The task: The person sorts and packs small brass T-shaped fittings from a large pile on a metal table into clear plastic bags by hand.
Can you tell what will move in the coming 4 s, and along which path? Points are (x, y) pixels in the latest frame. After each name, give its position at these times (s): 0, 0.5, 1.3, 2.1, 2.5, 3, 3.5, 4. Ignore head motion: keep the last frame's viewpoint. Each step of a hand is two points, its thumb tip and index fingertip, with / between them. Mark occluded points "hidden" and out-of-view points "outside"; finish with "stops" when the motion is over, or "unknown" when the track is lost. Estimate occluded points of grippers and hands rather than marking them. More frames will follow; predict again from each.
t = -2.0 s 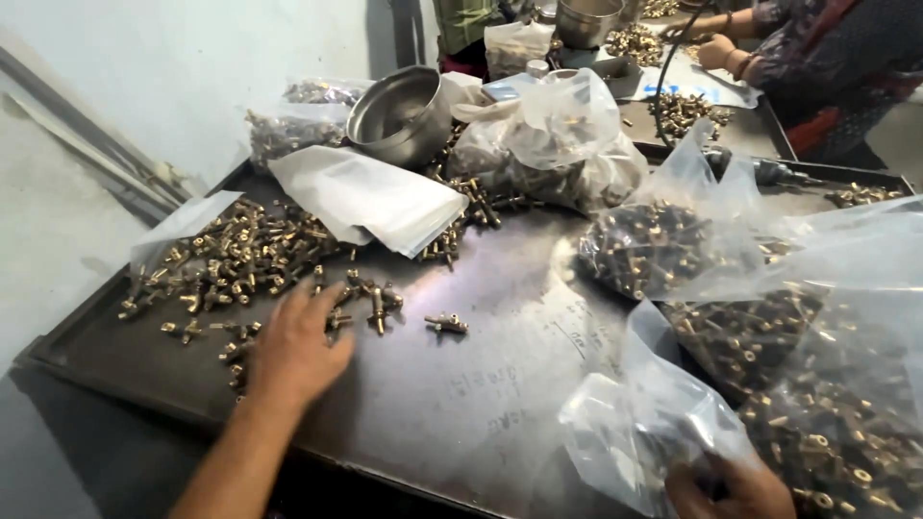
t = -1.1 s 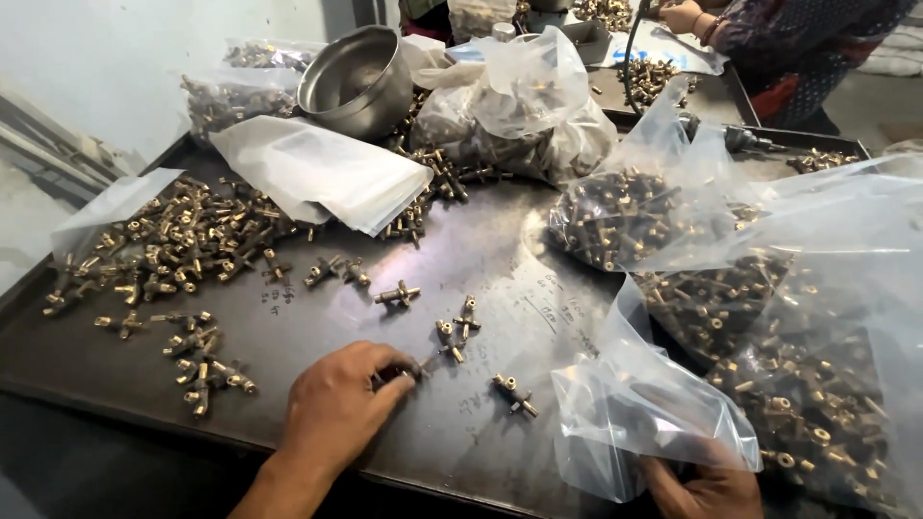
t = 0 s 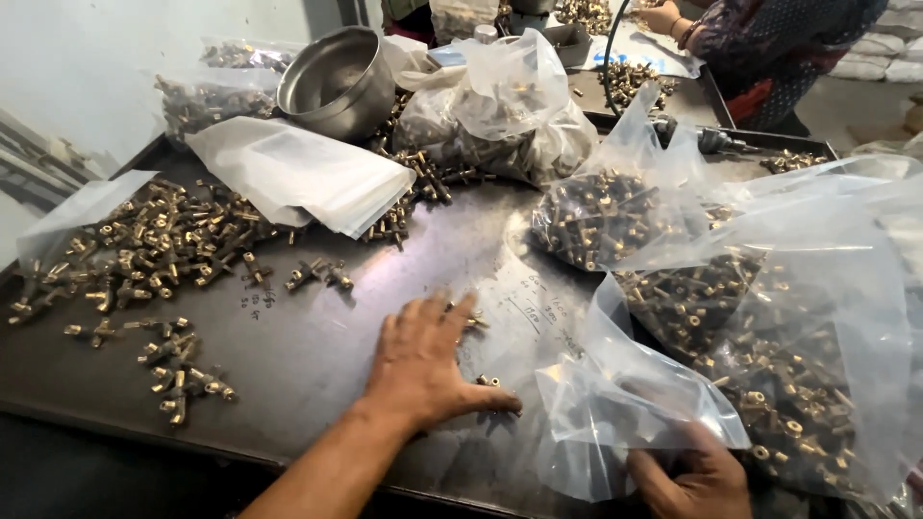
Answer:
clear plastic bag: (632, 404) (619, 375) (635, 339) (616, 376) (608, 388) stops
handful of brass fittings: (469, 346) (503, 365) (589, 267) hidden hidden hidden hidden hidden
handful of brass fittings: (179, 371) (179, 371) (179, 371) (177, 360) (345, 375) (412, 385) stops
left hand: (514, 403)/(465, 280) (515, 402)/(496, 375) (641, 276)/(647, 263) (227, 368)/(166, 293) (353, 385)/(335, 302) (374, 403)/(374, 366) (363, 324)/(359, 306) (423, 459)/(451, 362)
right hand: (634, 456)/(641, 406) (650, 409)/(656, 335) (642, 368)/(635, 308) (644, 433)/(678, 349) (636, 448)/(669, 384) (635, 446)/(670, 384) (634, 445)/(664, 376) (635, 447)/(663, 376)

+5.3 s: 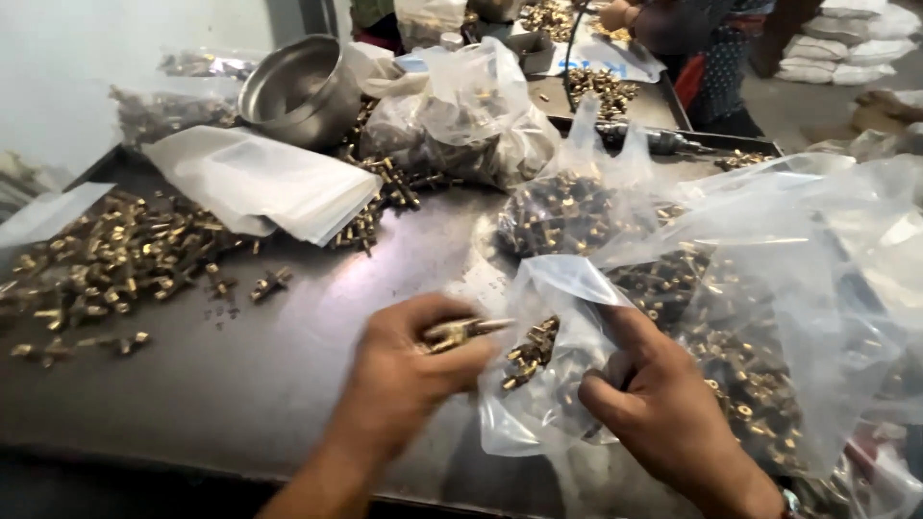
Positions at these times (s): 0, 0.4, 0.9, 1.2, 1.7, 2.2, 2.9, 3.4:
clear plastic bag: (551, 358) (565, 339) (571, 384) (570, 382) (574, 378) (572, 376) (558, 352) (556, 333)
handful of brass fittings: hidden hidden (187, 271) (248, 303) (364, 387) (371, 390) (427, 408) (492, 284)
left hand: (491, 347)/(487, 330) (511, 323)/(515, 290) (260, 266)/(210, 227) (292, 323)/(251, 288) (269, 396)/(274, 355) (330, 388)/(322, 349) (438, 429)/(440, 387) (512, 304)/(496, 259)
right hand: (584, 384)/(583, 308) (625, 341)/(623, 270) (591, 423)/(614, 363) (593, 431)/(611, 370) (587, 444)/(608, 378) (587, 443)/(603, 378) (592, 402)/(600, 323) (577, 374)/(579, 285)

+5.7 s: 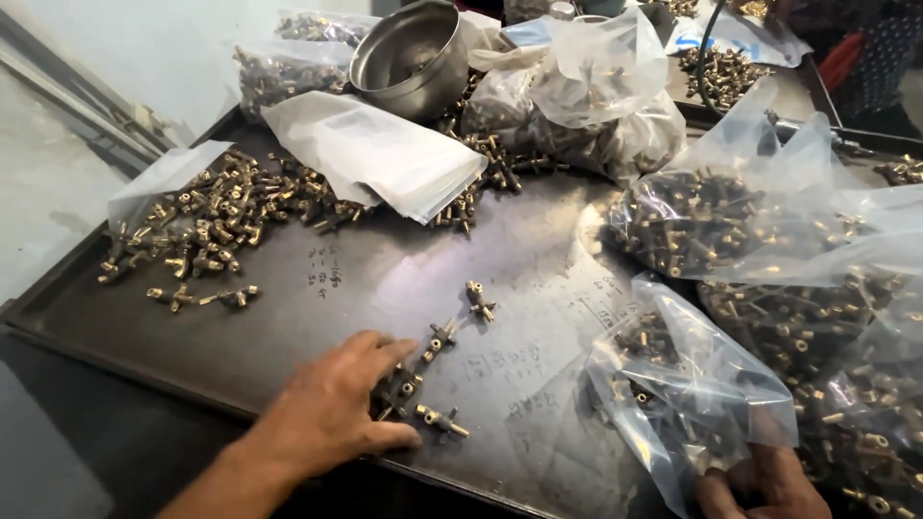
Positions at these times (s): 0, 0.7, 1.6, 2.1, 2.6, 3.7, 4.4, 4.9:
clear plastic bag: (685, 389) (680, 394) (709, 355) hidden hidden (657, 379) (648, 372) (646, 372)
handful of brass fittings: (415, 382) (488, 355) (667, 362) hidden hidden hidden hidden hidden
handful of brass fittings: hidden hidden hidden (284, 185) (376, 256) (463, 348) (475, 352) (492, 360)
left hand: (415, 432)/(416, 340) (519, 392)/(503, 349) (673, 375)/(679, 341) (320, 202)/(292, 173) (380, 290)/(367, 230) (416, 388)/(435, 326) (480, 389)/(480, 351) (500, 397)/(489, 376)
right hand: (708, 470)/(749, 391) (715, 476)/(757, 405) (733, 395)/(751, 303) unknown

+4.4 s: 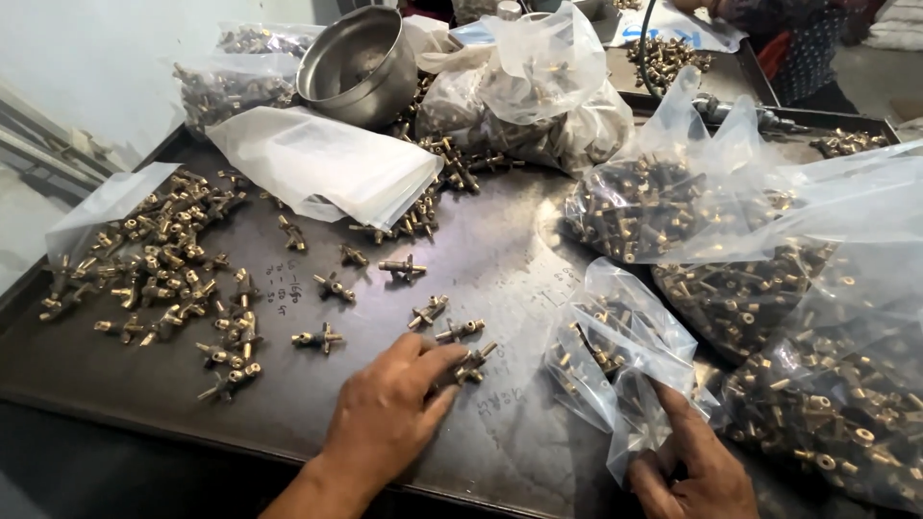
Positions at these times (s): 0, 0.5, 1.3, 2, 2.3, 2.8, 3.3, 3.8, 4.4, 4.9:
clear plastic bag: (625, 360) (622, 361) (635, 369) (620, 342) (660, 344) (626, 366) (634, 367) (637, 367) (634, 365) (627, 361)
handful of brass fittings: (450, 353) (469, 360) (490, 316) (518, 327) (639, 353) hidden hidden hidden hidden hidden
handful of brass fittings: (231, 360) (231, 360) (231, 360) (231, 360) (231, 360) (208, 361) (339, 387) (322, 347) (351, 310) (394, 368)
left hand: (458, 390)/(456, 352) (479, 396)/(466, 377) (518, 344)/(492, 294) (573, 373)/(543, 330) (653, 374)/(639, 302) (223, 405)/(205, 298) (352, 415)/(350, 329) (328, 365)/(322, 333) (352, 329)/(362, 271) (398, 400)/(417, 303)
right hand: (644, 467)/(661, 382) (640, 461)/(658, 381) (660, 463)/(684, 390) (654, 404)/(659, 296) (695, 370)/(699, 275) (657, 447)/(689, 383) (666, 466)/(701, 402) (666, 467)/(699, 389) (666, 461)/(701, 390) (663, 464)/(690, 386)

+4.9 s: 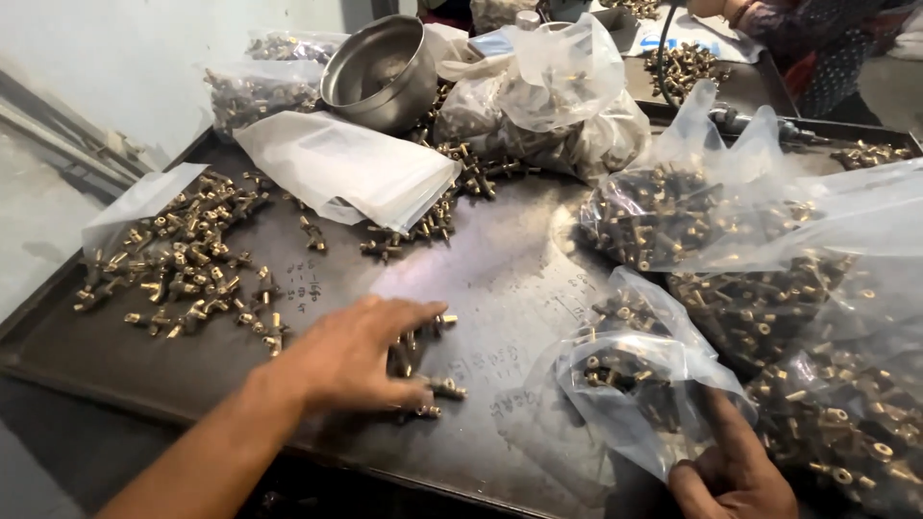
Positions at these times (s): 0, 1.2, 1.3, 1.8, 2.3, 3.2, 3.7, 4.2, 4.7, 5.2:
clear plastic bag: (646, 368) (688, 340) (700, 364) (715, 327) (637, 375) (635, 378) (624, 374) (632, 377) (614, 372) (661, 370)
handful of brass fittings: (418, 360) (752, 404) (720, 410) hidden hidden hidden hidden hidden hidden hidden
handful of brass fittings: hidden hidden hidden hidden (241, 302) (413, 395) (426, 375) (503, 371) (499, 332) hidden
left hand: (419, 392)/(441, 299) (733, 408)/(722, 343) (694, 397)/(702, 339) (604, 298)/(630, 282) (294, 301)/(247, 251) (413, 435)/(393, 359) (446, 388)/(431, 364) (499, 392)/(523, 340) (545, 372)/(529, 351) (604, 364)/(598, 326)
right hand: (679, 473)/(711, 397) (702, 428)/(719, 341) (729, 431)/(736, 321) (804, 339)/(846, 203) (723, 457)/(707, 400) (686, 452)/(683, 394) (693, 470)/(680, 403) (690, 465)/(686, 397) (671, 441)/(679, 319) (743, 419)/(782, 334)

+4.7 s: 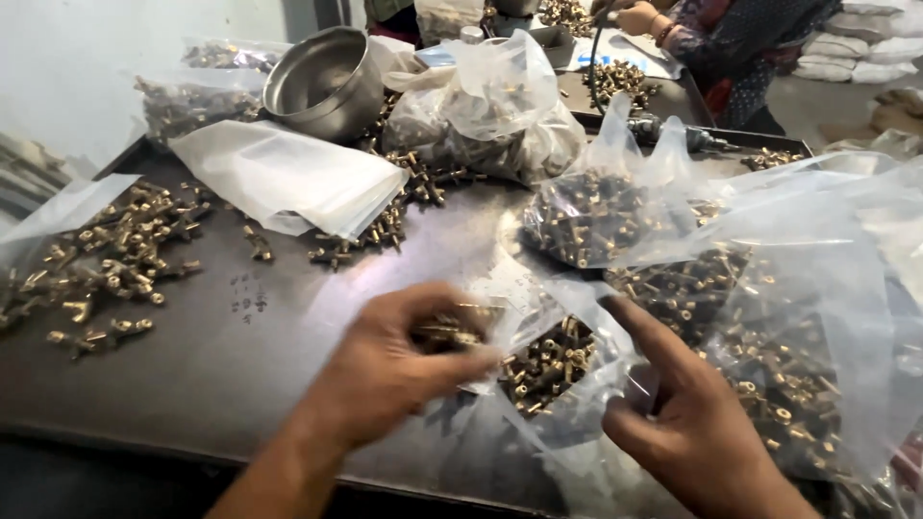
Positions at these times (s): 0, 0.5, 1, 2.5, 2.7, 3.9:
clear plastic bag: (560, 363) (605, 361) (596, 381) (588, 371) stops
handful of brass fittings: hidden (346, 251) (382, 301) (387, 353) (398, 370) (439, 369)
left hand: (493, 364)/(478, 347) (540, 350)/(535, 317) (419, 307)/(382, 261) (382, 390)/(371, 286) (369, 417)/(352, 317) (468, 407)/(441, 336)
right hand: (613, 421)/(612, 311) (675, 397)/(702, 319) (636, 446)/(661, 385) (628, 440)/(642, 369) (630, 436)/(646, 369) (629, 440)/(649, 373)

